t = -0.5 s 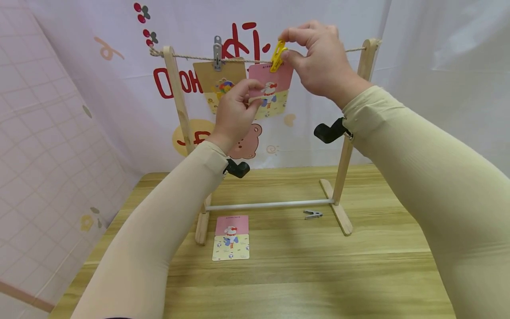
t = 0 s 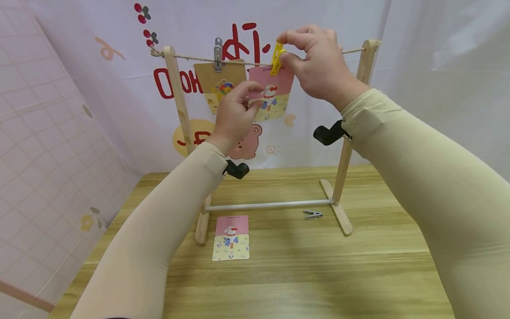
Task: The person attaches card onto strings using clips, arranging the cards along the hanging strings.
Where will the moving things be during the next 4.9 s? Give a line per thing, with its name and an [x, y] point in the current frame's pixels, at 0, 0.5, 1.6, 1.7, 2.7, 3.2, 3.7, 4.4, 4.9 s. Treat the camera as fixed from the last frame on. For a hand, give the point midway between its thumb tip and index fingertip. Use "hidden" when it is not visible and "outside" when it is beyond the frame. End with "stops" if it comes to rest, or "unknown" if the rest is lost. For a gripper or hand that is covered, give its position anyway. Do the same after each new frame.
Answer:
left hand: [265, 93] [265, 96] [263, 106] [263, 106] [261, 110] [255, 126] [251, 188] [242, 234] [241, 238]
right hand: [279, 47] [279, 47] [286, 46] [287, 48] [304, 125] [304, 159] [308, 203] [310, 215] [311, 219]

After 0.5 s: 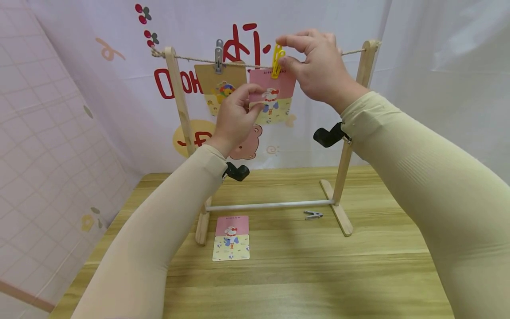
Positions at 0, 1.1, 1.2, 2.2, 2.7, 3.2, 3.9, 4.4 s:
left hand: [266, 96] [263, 106] [263, 106] [262, 111] [256, 127] [252, 189] [242, 234] [241, 238]
right hand: [279, 48] [286, 47] [287, 48] [305, 125] [304, 160] [308, 203] [311, 215] [311, 219]

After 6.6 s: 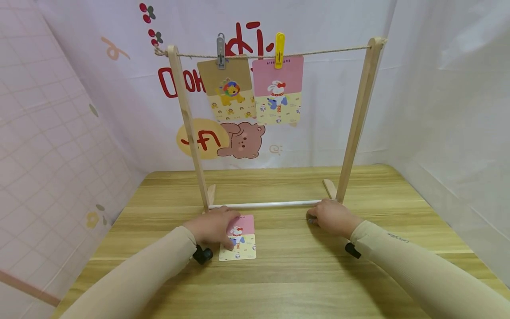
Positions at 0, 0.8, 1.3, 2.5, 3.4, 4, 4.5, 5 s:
pink and yellow rabbit card: [238, 237] [239, 239] [241, 239] [244, 237] [254, 231] [256, 222] [257, 219] [258, 219]
gray clip: [311, 217] [311, 218] [311, 218] [311, 218] [310, 216] [308, 210] stops
left hand: [239, 233] [238, 233] [238, 233] [240, 232] [252, 227] [253, 219] stops
right hand: [315, 222] [314, 223] [314, 222] [314, 223] [313, 222] [305, 217] [303, 215] [304, 212]

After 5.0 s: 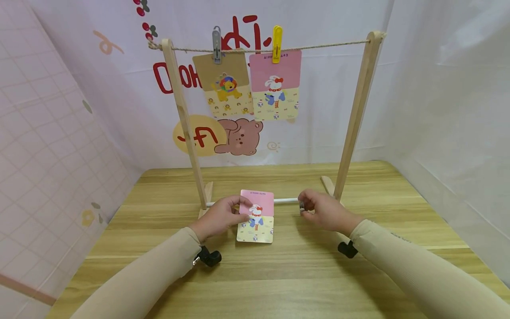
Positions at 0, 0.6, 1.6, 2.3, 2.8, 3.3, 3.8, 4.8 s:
pink and yellow rabbit card: [256, 216] [257, 213] [261, 198] [270, 188] [278, 179] [287, 169] [293, 155] [306, 132]
gray clip: [303, 206] [298, 205] [299, 193] [306, 178] [314, 169] [322, 157] [328, 146] [340, 123]
left hand: [252, 213] [252, 211] [256, 196] [264, 186] [272, 176] [281, 166] [288, 152] [301, 128]
right hand: [302, 209] [297, 207] [301, 194] [309, 179] [316, 171] [327, 158] [334, 148] [346, 124]

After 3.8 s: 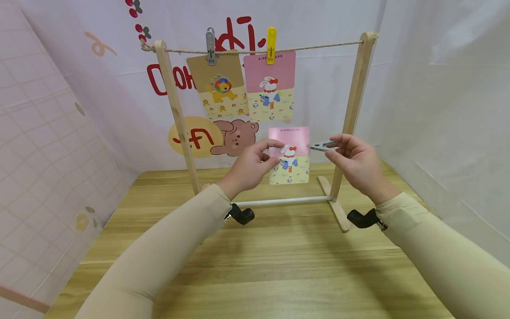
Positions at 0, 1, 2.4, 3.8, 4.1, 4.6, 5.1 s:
pink and yellow rabbit card: [289, 156] [302, 133] [315, 101] [316, 86] stops
gray clip: [324, 146] [335, 123] [348, 65] [337, 38] [336, 38] [333, 44] [330, 47]
left hand: [284, 153] [296, 129] [310, 95] [312, 82] [312, 83] [310, 84] [309, 86]
right hand: [329, 148] [340, 124] [355, 65] [343, 30] [341, 27] [338, 33] [338, 35]

